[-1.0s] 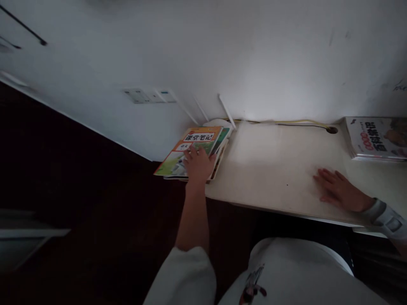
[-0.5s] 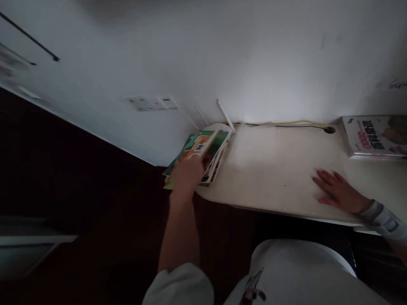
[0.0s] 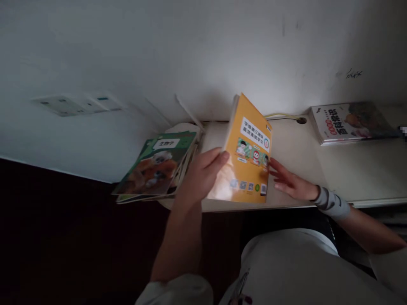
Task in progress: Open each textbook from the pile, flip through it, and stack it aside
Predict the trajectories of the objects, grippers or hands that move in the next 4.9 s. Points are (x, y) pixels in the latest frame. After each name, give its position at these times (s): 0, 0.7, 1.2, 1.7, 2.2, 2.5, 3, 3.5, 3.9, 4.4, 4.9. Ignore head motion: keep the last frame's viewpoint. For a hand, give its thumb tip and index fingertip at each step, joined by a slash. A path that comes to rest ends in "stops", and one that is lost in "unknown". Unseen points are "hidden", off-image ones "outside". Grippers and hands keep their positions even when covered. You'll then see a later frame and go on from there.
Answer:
orange Chinese textbook: (245, 154) (272, 161) (277, 164) (261, 172) stops
right hand: (275, 187)/(271, 157) (290, 173)/(280, 158) (306, 162)/(300, 154) (299, 165)/(301, 153) (302, 176)/(302, 164) (298, 188)/(304, 174) (307, 184)/(303, 173) (312, 183)/(308, 169) (301, 188)/(303, 175) (309, 184)/(301, 178) (311, 183)/(304, 176)

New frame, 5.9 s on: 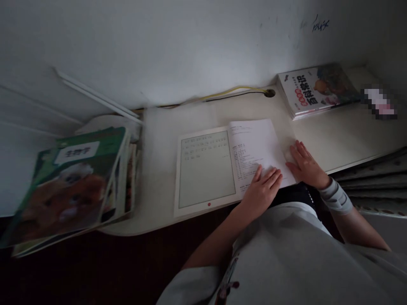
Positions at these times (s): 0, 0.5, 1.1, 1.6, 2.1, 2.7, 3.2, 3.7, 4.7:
orange Chinese textbook: (233, 165) (236, 165) (237, 164) (243, 162) (249, 160) (237, 163) (239, 160) (241, 161) (248, 157)
left hand: (276, 187)/(282, 178) (286, 188)/(291, 178) (182, 177)/(181, 165) (185, 178)/(190, 169) (184, 179)/(188, 171) (182, 182)/(183, 168) (181, 181)/(182, 170) (185, 181)/(188, 170) (184, 180)/(187, 170)
right hand: (286, 163)/(288, 148) (280, 154)/(280, 138) (238, 178)/(233, 164) (247, 174)/(239, 160) (253, 173)/(244, 157) (242, 176)/(233, 161) (247, 177)/(238, 161) (235, 140)/(232, 131) (257, 183)/(250, 170)

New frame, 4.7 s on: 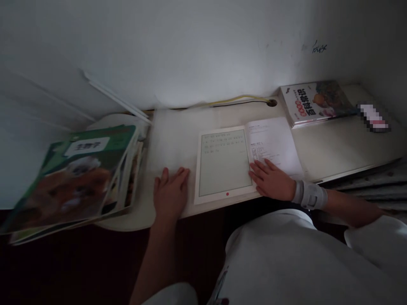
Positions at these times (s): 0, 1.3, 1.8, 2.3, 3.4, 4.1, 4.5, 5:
orange Chinese textbook: (248, 161) (249, 162) (252, 161) (227, 166) (224, 166) (255, 163) stops
clear plastic book cover film: (248, 158) (248, 158) (248, 158) (235, 157) (218, 164) (252, 161) stops
left hand: (185, 179)/(188, 170) (191, 178)/(177, 168) (277, 185)/(277, 165) (188, 177)/(182, 166) (198, 154)/(199, 149) (230, 146)/(240, 146) (216, 155)/(220, 148) (214, 162)/(212, 148)
right hand: (255, 187)/(249, 173) (262, 195)/(252, 183) (303, 142)/(299, 138) (234, 158)/(229, 142) unknown

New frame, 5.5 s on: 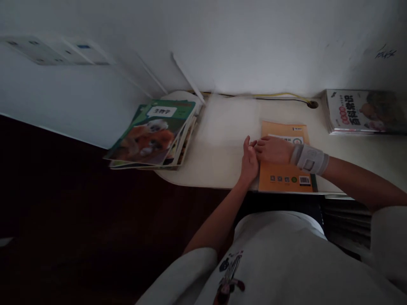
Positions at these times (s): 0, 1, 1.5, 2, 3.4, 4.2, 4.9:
orange Chinese textbook: (286, 158) (309, 160) (313, 157) (328, 155) (319, 158) stops
clear plastic book cover film: (286, 156) (309, 161) (313, 158) (314, 155) (308, 159) stops
left hand: (249, 145)/(248, 136) (269, 161)/(268, 152) (277, 150)/(272, 140) (307, 148)/(308, 148) (289, 165)/(279, 146) (285, 164)/(283, 148) (282, 166)/(286, 152)

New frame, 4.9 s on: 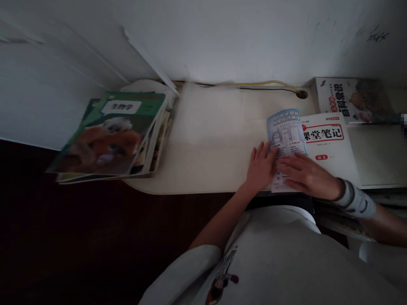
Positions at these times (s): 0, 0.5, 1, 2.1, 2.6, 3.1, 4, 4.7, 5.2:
orange Chinese textbook: (310, 152) (307, 154) (305, 155) (307, 154) (306, 154) (304, 154) (303, 154) (302, 155) (288, 157)
left hand: (272, 164)/(276, 149) (269, 164)/(274, 151) (283, 167)/(279, 150) (295, 202)/(301, 178) (305, 189)/(313, 178) (300, 196)/(307, 181) (243, 153)/(230, 136) (243, 142)/(245, 124) (242, 160)/(242, 145)
right hand: (285, 179)/(275, 168) (278, 129)/(277, 118) (275, 126)/(274, 115) (280, 138)/(278, 121) (284, 120)/(280, 113) (282, 121)/(279, 118) (282, 122)/(280, 114) (282, 120)/(281, 115) (269, 123)/(268, 117)

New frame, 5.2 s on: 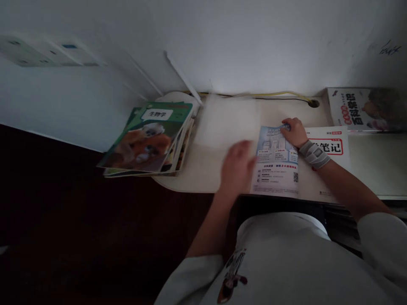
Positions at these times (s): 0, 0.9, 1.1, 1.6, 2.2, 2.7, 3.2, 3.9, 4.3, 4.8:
orange Chinese textbook: (300, 163) (297, 164) (296, 164) (300, 165) (319, 165) (316, 166) (291, 160) (291, 161) (291, 162) (296, 165)
clear plastic book cover film: (300, 163) (300, 163) (300, 163) (301, 166) (322, 165) (319, 165) (292, 157) (293, 158) (292, 159) (298, 160)
left hand: (257, 163)/(258, 149) (287, 197)/(298, 185) (285, 200)/(289, 183) (241, 179)/(245, 166) (344, 167)/(337, 142) (310, 125)/(303, 117) (267, 127)/(266, 131) (276, 156)/(271, 143) (260, 129)/(258, 134) (262, 134)/(261, 136)
right hand: (282, 129)/(281, 124) (276, 133)/(273, 125) (269, 144)/(269, 130) (294, 113)/(290, 103) (377, 135)/(344, 134) (341, 131)/(339, 137) (292, 115)/(287, 111) (307, 169)/(307, 150) (324, 137)/(322, 140) (329, 135)/(331, 137)

